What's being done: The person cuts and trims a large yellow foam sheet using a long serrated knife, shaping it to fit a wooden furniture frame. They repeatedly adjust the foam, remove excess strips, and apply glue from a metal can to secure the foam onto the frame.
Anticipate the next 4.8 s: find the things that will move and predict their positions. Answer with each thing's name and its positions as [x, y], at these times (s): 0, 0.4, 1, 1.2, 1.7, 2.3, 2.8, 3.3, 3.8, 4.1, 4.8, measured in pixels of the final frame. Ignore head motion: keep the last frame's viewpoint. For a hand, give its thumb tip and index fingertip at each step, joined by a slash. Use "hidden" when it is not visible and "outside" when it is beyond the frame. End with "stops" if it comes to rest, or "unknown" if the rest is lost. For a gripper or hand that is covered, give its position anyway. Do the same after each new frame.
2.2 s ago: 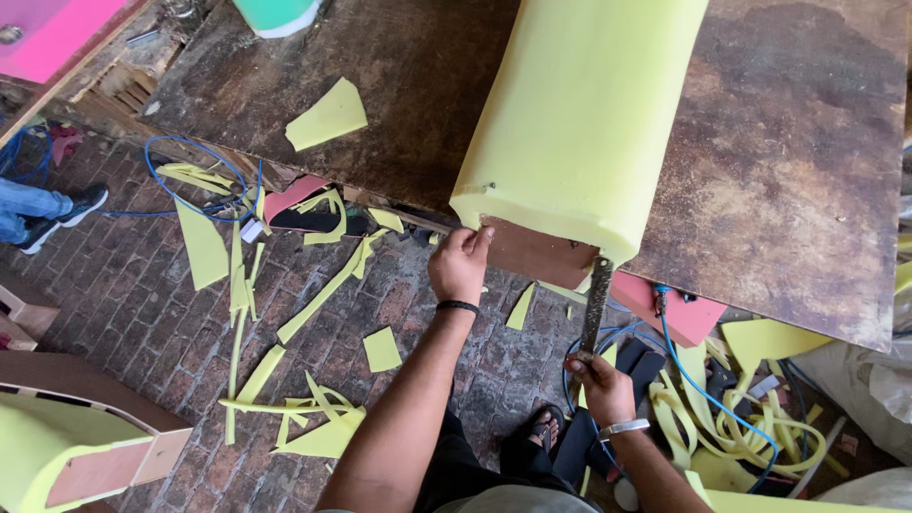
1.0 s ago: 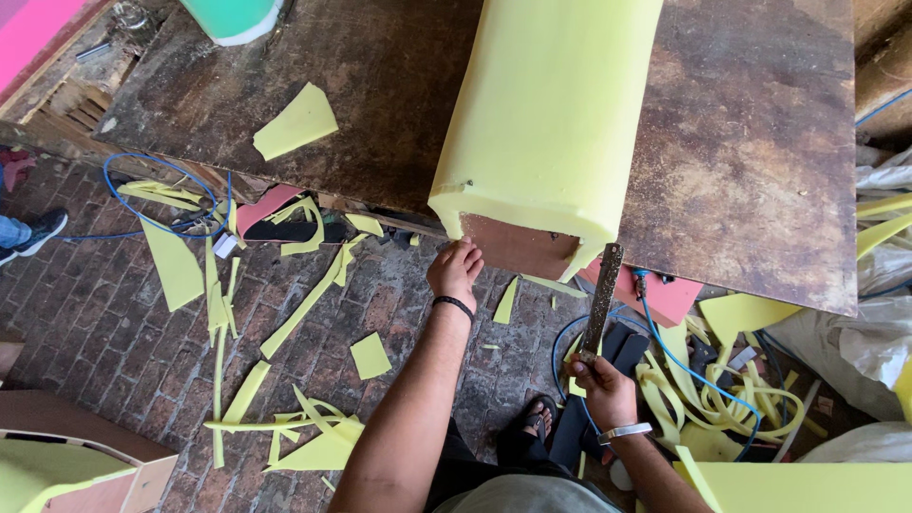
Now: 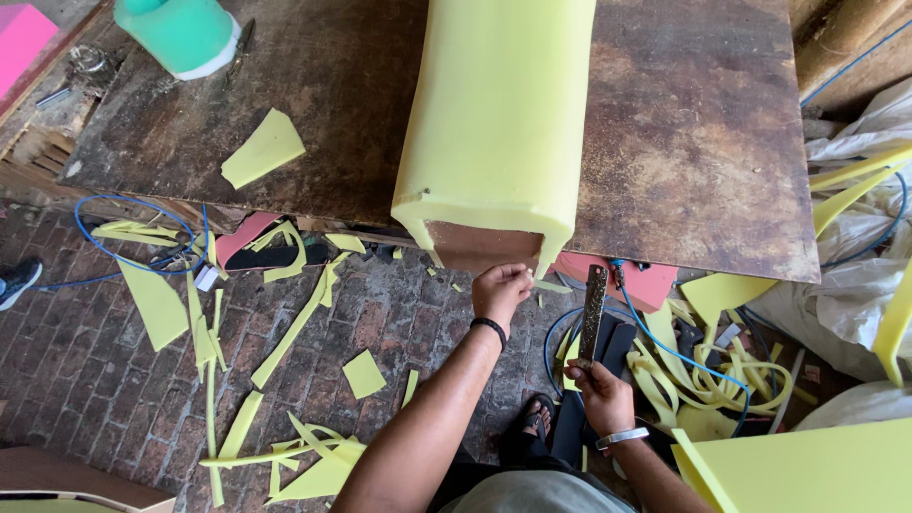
wooden furniture frame covered in yellow foam: [496, 121] [496, 121] [512, 9] outside [513, 11] outside outside outside outside outside outside
long serrated metal blade: [591, 316] [608, 310] outside outside outside outside outside outside outside outside outside
left hand: [529, 267]/[528, 266] [536, 265]/[538, 273] [538, 224]/[489, 146] [512, 222]/[474, 159] [366, 259]/[380, 205] [329, 198]/[331, 143] [405, 157]/[379, 93] outside outside outside outside
right hand: [573, 371]/[573, 362] [585, 364]/[583, 356] [526, 59]/[532, 63] [491, 60]/[490, 55] [431, 106]/[440, 111] outside outside outside outside outside outside

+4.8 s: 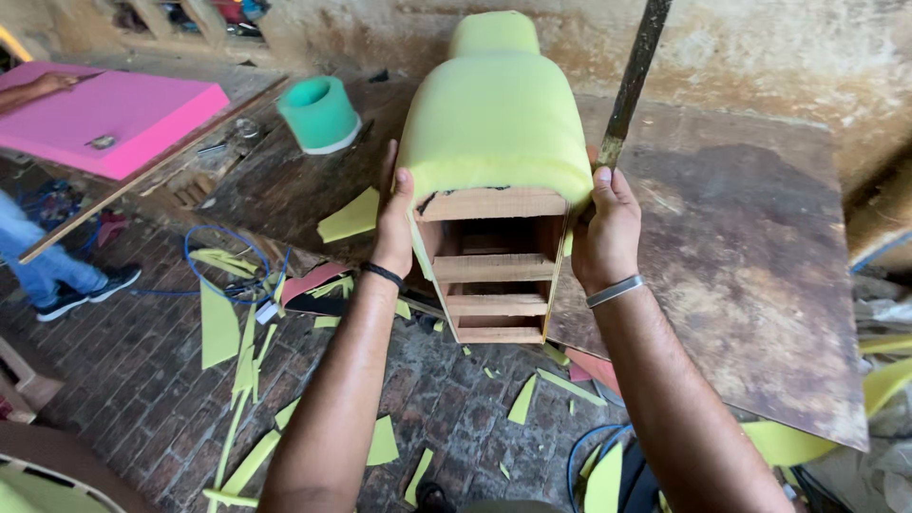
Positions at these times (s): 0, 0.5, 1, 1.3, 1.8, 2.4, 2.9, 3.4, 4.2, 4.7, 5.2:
wooden furniture frame covered in yellow foam: [492, 164] [412, 160] [427, 175] [422, 172] [421, 168] [433, 167] stops
long serrated metal blade: [634, 78] [522, 99] [518, 129] [517, 123] [519, 217] [482, 301] [499, 309] [495, 297] [463, 312] [470, 310] [469, 308]
left hand: [401, 171]/[395, 143] [292, 192]/[337, 178] [341, 239]/[364, 229] [359, 243]/[362, 234] [363, 245]/[360, 256] [360, 251]/[359, 256] [363, 252]/[363, 255] [363, 250]/[363, 252] [362, 250]/[361, 248] [362, 250]/[364, 256] [362, 251]/[361, 246]
right hand: [606, 171]/[585, 152] [486, 204]/[471, 197] [489, 224]/[482, 213] [497, 239]/[485, 232] [486, 309]/[485, 291] [443, 368]/[440, 356] [452, 386]/[451, 372] [462, 376]/[460, 365] [450, 389]/[449, 376] stops

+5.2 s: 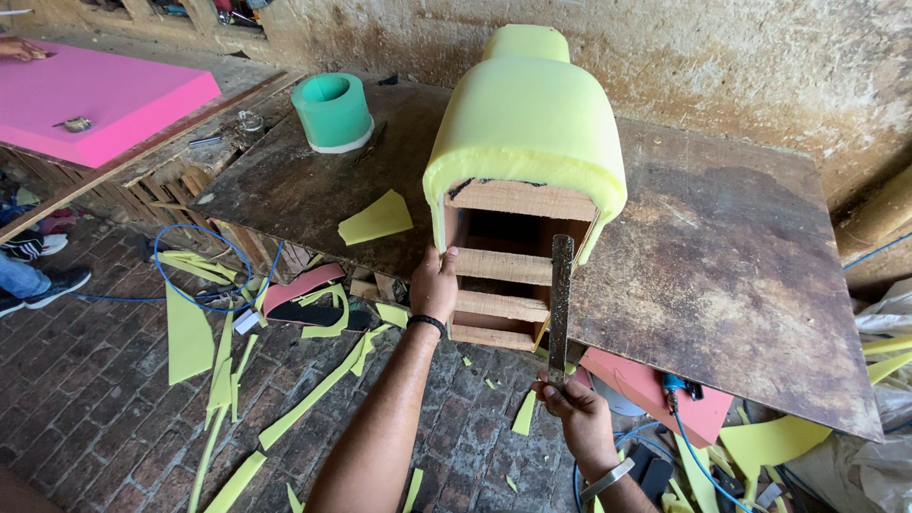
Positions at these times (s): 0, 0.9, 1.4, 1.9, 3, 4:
long serrated metal blade: [560, 308] [574, 305] [556, 301] [392, 294] [251, 153] [246, 110]
left hand: [453, 247]/[444, 243] [454, 248]/[444, 251] [460, 249]/[451, 250] [369, 342]/[373, 339] [238, 276]/[241, 252] [253, 132]/[234, 115]
right hand: [550, 389]/[542, 377] [554, 387]/[546, 374] [547, 385]/[539, 374] [432, 378]/[426, 370] [288, 236]/[284, 235] [270, 176]/[278, 176]

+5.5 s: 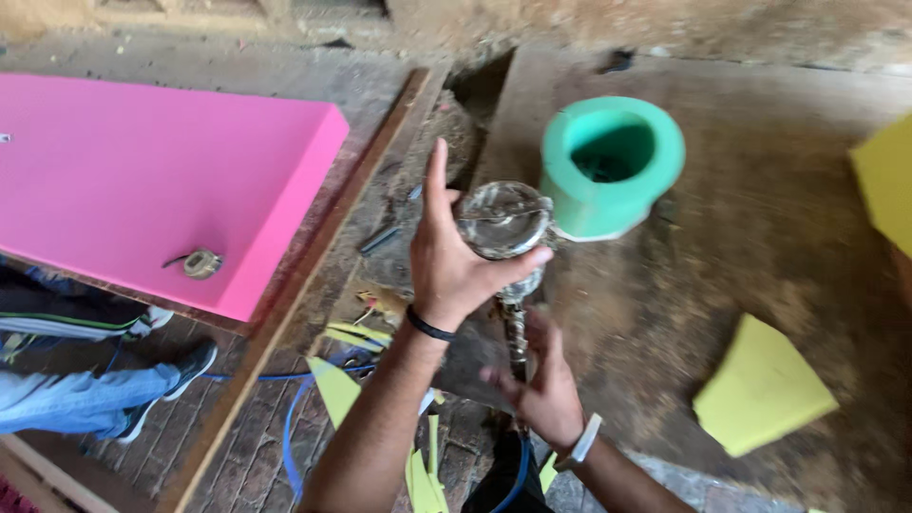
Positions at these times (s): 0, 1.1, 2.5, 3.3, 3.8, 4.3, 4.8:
blue air hose: [516, 477] outside hidden hidden hidden hidden hidden
left hand: [544, 256]/[429, 141] outside outside outside outside outside outside

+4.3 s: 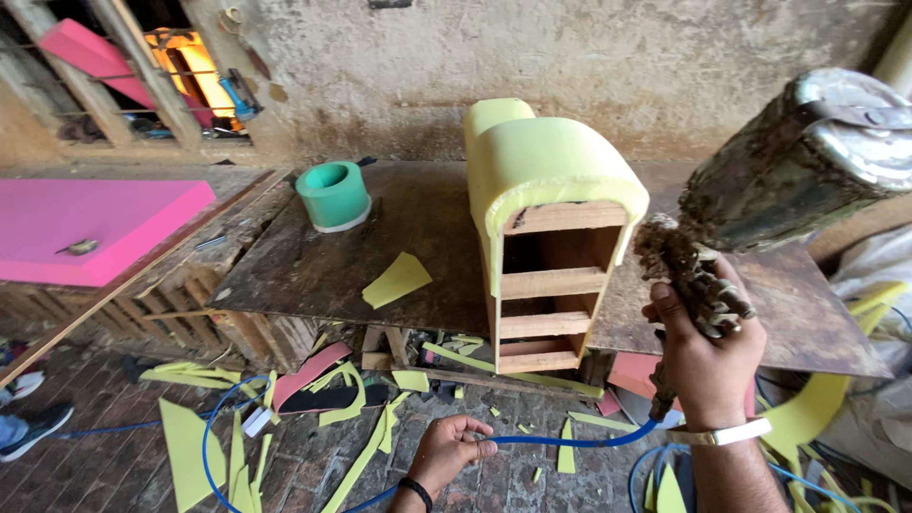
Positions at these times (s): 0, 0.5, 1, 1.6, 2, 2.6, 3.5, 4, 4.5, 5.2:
glue spray gun with metal can: [748, 211] [766, 271] [556, 264] [301, 201] [229, 195] [235, 228] hidden hidden hidden hidden
blue air hose: [563, 443] [566, 481] [499, 464] [358, 405] [245, 368] [204, 362] stops
large tapered yellow foam sheet: [191, 453] [191, 453] [191, 453] [191, 453] [191, 453] [191, 453] [191, 453] [189, 443] [143, 493] [234, 423]
left hand: [493, 447]/[489, 436] [498, 460]/[496, 444] [407, 415]/[413, 401] [281, 367]/[286, 366] [195, 359]/[197, 362] [176, 370]/[179, 380] outside outside outside [195, 398]/[194, 392]
right hand: [663, 288]/[694, 251] [689, 335]/[720, 306] [536, 320]/[562, 294] [319, 250]/[331, 242] [225, 233]/[238, 229] [242, 261]/[255, 248] [205, 466]/[206, 472] [190, 475]/[207, 468] [152, 491]/[156, 492] [230, 438]/[238, 399]

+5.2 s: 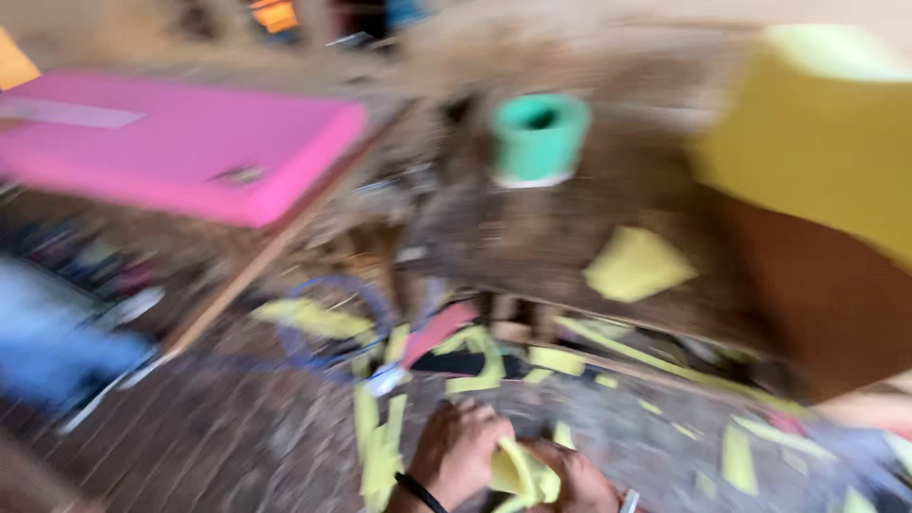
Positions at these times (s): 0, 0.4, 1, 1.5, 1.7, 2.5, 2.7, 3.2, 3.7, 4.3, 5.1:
long serrated metal blade: hidden hidden hidden hidden hidden hidden hidden hidden [472, 227] outside outside
large tapered yellow foam sheet: [523, 473] outside outside outside outside outside stops
left hand: [504, 449]/[501, 440] outside outside outside outside [778, 340]/[754, 296] [630, 341]/[619, 316] [503, 328]/[497, 314] [470, 315]/[467, 305] [709, 307]/[711, 304] outside
right hand: [525, 496]/[519, 436] outside outside outside outside [819, 362]/[806, 366] [685, 322]/[673, 329] [496, 277]/[500, 283] [473, 262]/[481, 269] [890, 455]/[900, 448] outside

